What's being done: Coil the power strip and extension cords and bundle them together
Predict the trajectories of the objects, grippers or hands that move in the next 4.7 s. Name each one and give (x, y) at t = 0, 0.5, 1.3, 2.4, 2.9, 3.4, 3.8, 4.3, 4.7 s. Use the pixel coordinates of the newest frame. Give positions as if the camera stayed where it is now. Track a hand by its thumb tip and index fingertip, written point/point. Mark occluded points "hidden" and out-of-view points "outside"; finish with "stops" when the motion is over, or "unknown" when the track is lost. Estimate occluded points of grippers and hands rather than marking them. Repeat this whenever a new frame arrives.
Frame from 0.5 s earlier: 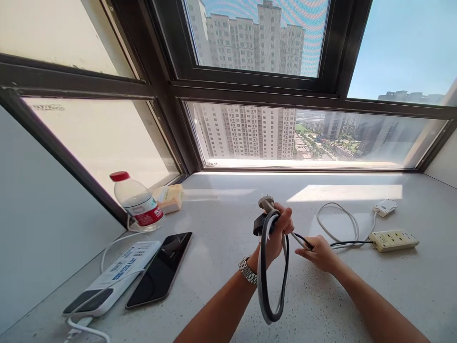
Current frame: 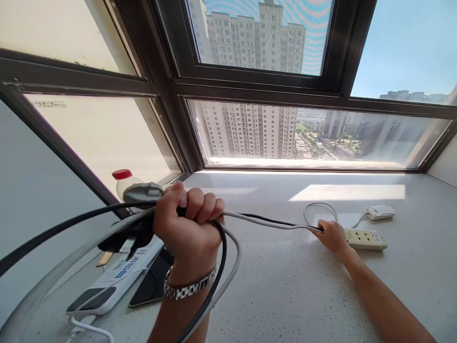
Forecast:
cream power strip with black cord: (365, 239) (361, 243) (330, 247) (287, 232) (234, 213) (191, 199) (264, 243) (307, 248) (288, 235)
white power strip with grey cord: (381, 212) (380, 211) (350, 214) (343, 219) (350, 222) (364, 214) (321, 234) (317, 236) (304, 234)
left hand: (187, 180)/(178, 211) (212, 183)/(201, 199) (315, 249)/(308, 252) (255, 194)/(254, 203) unknown
right hand: (309, 227)/(323, 235) (310, 235)/(316, 243) (343, 256)/(343, 271) (297, 216)/(299, 225) (286, 269)/(288, 266) (330, 219)/(339, 218) (353, 223)/(342, 224) (318, 201)/(315, 205) (290, 212)/(288, 224)

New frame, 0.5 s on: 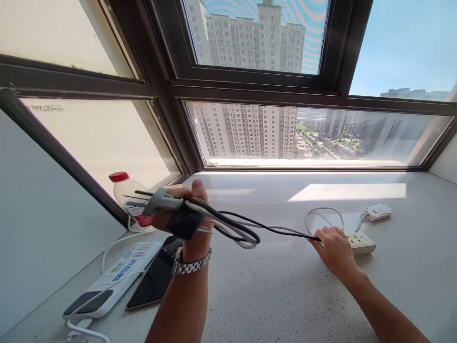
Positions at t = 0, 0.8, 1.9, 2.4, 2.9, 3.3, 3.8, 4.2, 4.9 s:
cream power strip with black cord: (358, 244) (327, 249) (282, 234) (229, 216) (186, 201) (259, 246) (302, 251) (282, 238) (252, 217)
white power strip with grey cord: (378, 212) (347, 215) (341, 220) (349, 222) (362, 215) (317, 236) (312, 238) (300, 236) (292, 236)
left hand: (207, 185)/(195, 202) (312, 251)/(305, 254) (249, 196)/(248, 205) unknown
right hand: (308, 236)/(315, 244) (340, 259)/(340, 274) (294, 217)/(297, 226) (284, 271)/(287, 267) (329, 219)/(338, 218) (349, 225)/(339, 226) (314, 202)/(311, 206) (286, 213)/(285, 225) (288, 248)/(280, 237)

